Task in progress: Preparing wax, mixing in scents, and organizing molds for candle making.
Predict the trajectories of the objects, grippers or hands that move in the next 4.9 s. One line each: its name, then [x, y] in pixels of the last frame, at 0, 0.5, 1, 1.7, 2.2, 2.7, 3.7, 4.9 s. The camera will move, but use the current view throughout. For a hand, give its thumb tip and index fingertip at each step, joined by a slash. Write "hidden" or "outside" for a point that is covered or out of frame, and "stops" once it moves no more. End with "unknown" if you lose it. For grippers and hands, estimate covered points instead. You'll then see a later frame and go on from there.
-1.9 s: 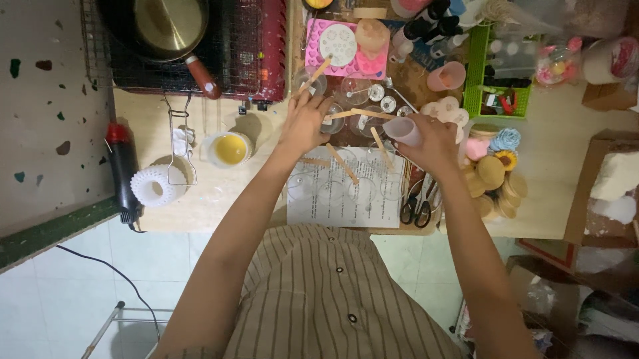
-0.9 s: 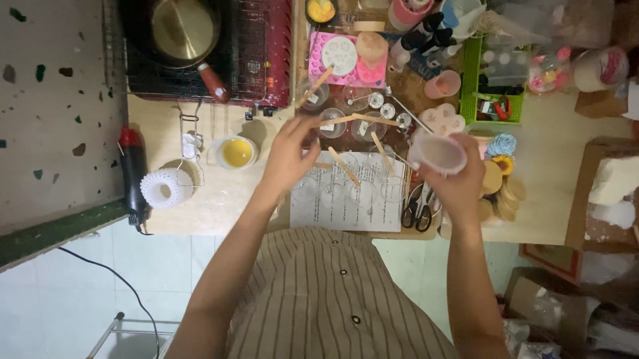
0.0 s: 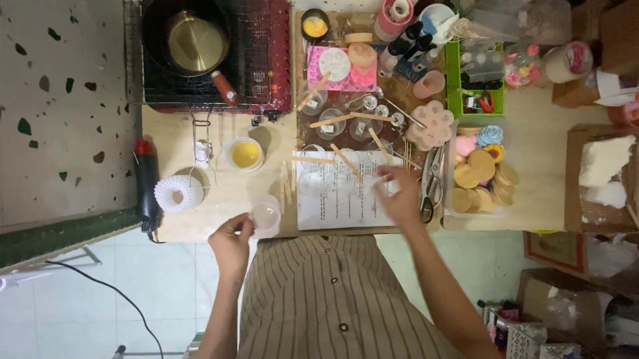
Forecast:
translucent pink measuring cup: [265, 215] [253, 199] stops
empty clear plastic cup: [375, 187] [375, 187] [375, 187] [375, 187] [377, 189] [377, 202] [377, 195] [377, 195]
empty clear plastic cup: [337, 184] [337, 184] [337, 184] [337, 184] [337, 184] [337, 184] [340, 198] [344, 198]
empty clear plastic cup: [309, 183] [309, 183] [309, 183] [309, 183] [309, 183] [309, 183] [314, 199] [314, 195]
left hand: [248, 220]/[248, 215] [240, 204]/[241, 202] [239, 201]/[241, 201] [238, 202]/[243, 204] [238, 203]/[239, 205] [239, 203]/[239, 205] [242, 205]/[239, 204] [236, 206]/[235, 204]
right hand: [373, 188]/[378, 170] [392, 159]/[393, 150] [378, 171]/[387, 144] [401, 191]/[402, 181] [380, 206]/[379, 200] [385, 219]/[383, 198] [325, 219]/[323, 205] [346, 174]/[350, 147]

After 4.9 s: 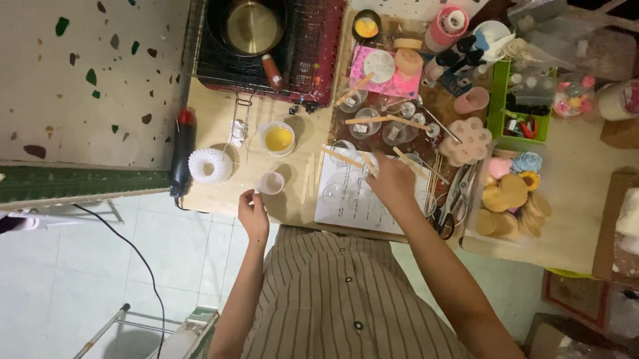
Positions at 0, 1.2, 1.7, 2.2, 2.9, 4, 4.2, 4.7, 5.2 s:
clear cup with wick and wooden stick: [399, 131] [399, 131] [399, 131] [399, 131] [406, 142] [409, 143] [409, 144] [416, 145] [416, 140]
clear cup with wooden stick: [411, 166] [411, 166] [415, 177] [421, 178] stops
right hand: [368, 179]/[376, 154] [431, 163]/[436, 162] [423, 182]/[433, 186] [412, 152]/[432, 122] [406, 154]/[422, 135] [445, 160]/[452, 163] [412, 151]/[433, 128] [415, 156]/[434, 134] [377, 138]/[383, 101]

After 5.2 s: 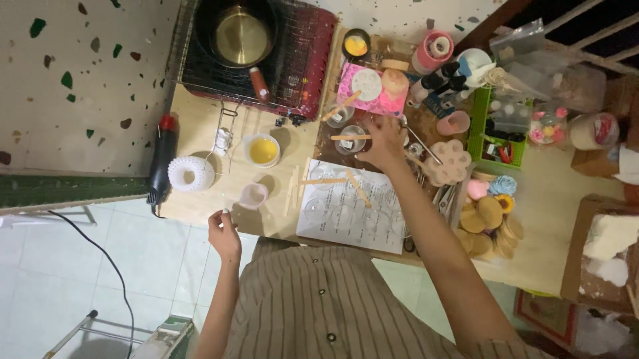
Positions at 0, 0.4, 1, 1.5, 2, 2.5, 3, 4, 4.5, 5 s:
translucent pink measuring cup: [254, 195] [254, 195] [254, 195] [254, 195] [254, 195] [254, 195] [254, 195] [257, 197] [249, 210] [265, 217]
clear cup with wick and wooden stick: [350, 140] [351, 142] [365, 152] stops
clear cup with wick and wooden stick: [338, 114] [338, 114] [338, 114] [339, 110] [332, 125] [326, 142] stops
left hand: [225, 211]/[224, 212] [217, 218]/[217, 218] [220, 216]/[220, 217] [218, 216]/[219, 217] [215, 224]/[215, 225] [213, 222]/[213, 223] [216, 223]/[219, 224] [269, 205]/[256, 181] [253, 222]/[255, 196] [264, 237]/[271, 185]
right hand: [359, 159]/[365, 124] [354, 156]/[360, 126] [368, 168]/[376, 140] [350, 128]/[354, 87] [341, 140]/[340, 104] [352, 119]/[357, 102] [394, 116]/[395, 113] [349, 243]/[351, 224] [279, 222]/[281, 195] [266, 234]/[279, 197]

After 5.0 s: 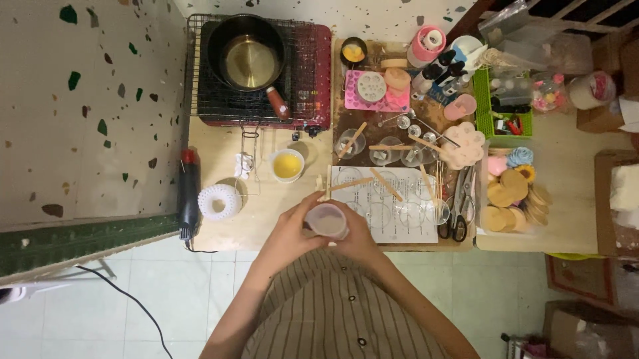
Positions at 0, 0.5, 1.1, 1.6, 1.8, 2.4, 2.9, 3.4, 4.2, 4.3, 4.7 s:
translucent pink measuring cup: [326, 221] [389, 157] [382, 152] [380, 152] [381, 150] [412, 151] [417, 165] [417, 163] [451, 162] stops
left hand: [328, 242]/[322, 191] [302, 221]/[299, 188] [290, 216]/[288, 188] [288, 216]/[286, 190] [287, 216]/[286, 190] [290, 213]/[287, 190] [289, 211]/[287, 188] [289, 211]/[285, 189] [286, 214]/[287, 189] stops
right hand: [320, 242]/[325, 203] [380, 169]/[392, 145] [379, 168]/[386, 142] [376, 168]/[383, 141] [377, 165]/[385, 140] [399, 161]/[413, 140] [411, 177]/[421, 157] [411, 174]/[419, 154] [442, 172]/[453, 155] [445, 173]/[454, 157] [443, 179]/[455, 159]

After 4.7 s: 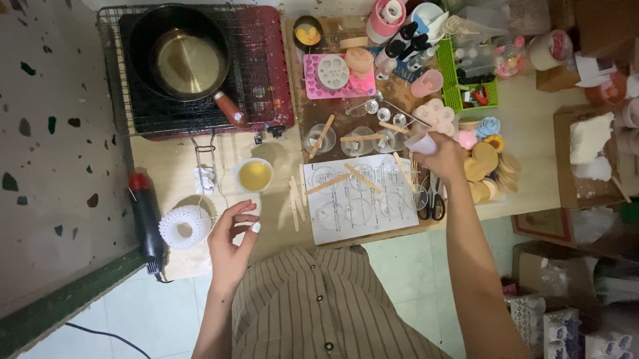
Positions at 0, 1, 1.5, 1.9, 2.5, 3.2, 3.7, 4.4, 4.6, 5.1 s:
translucent pink measuring cup: [421, 144] [424, 141] [387, 145] [386, 144] [371, 144] [338, 137] [338, 134] [383, 88] [408, 76] [394, 72]
left hand: [253, 229]/[249, 202] [255, 227]/[248, 202] [253, 227]/[246, 202] [253, 229]/[246, 204] [253, 227]/[245, 204] [244, 234]/[234, 211] [245, 232]/[237, 210] [271, 215]/[262, 195] [267, 206]/[275, 195] [293, 193]/[301, 182]
right hand: [415, 157]/[425, 135] [416, 152]/[421, 132] [385, 161]/[389, 132] [382, 160]/[386, 132] [367, 158]/[370, 131] [342, 150]/[332, 120] [341, 150]/[333, 114] [381, 101]/[396, 70] [403, 80]/[423, 55] [420, 81]/[429, 66]

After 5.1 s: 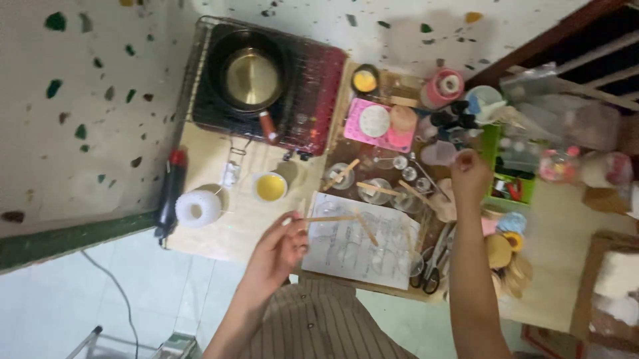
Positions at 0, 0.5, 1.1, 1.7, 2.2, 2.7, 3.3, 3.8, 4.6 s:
long metal spoon: [430, 178] [419, 170] [358, 177] [263, 188] [235, 178] [237, 177] [240, 175] [234, 176] [234, 171]
crumpled white tissue: [232, 174] [232, 174] [232, 174] [227, 159] [222, 160] [218, 161] [212, 158] [217, 156] [219, 155]
left hand: [285, 224]/[297, 216] [233, 241]/[236, 241] [171, 191]/[179, 186] [223, 167]/[227, 158] [215, 160]/[218, 164] [211, 157]/[209, 157] [206, 159]/[206, 155] [210, 155]/[211, 153] [212, 150]/[214, 151]
right hand: [452, 162]/[464, 151] [438, 175]/[440, 167] [481, 180]/[480, 179] [307, 200]/[308, 197] [256, 204]/[252, 185] [243, 182]/[245, 177] [256, 178]/[257, 174] [252, 178]/[252, 171] [252, 177]/[248, 168]

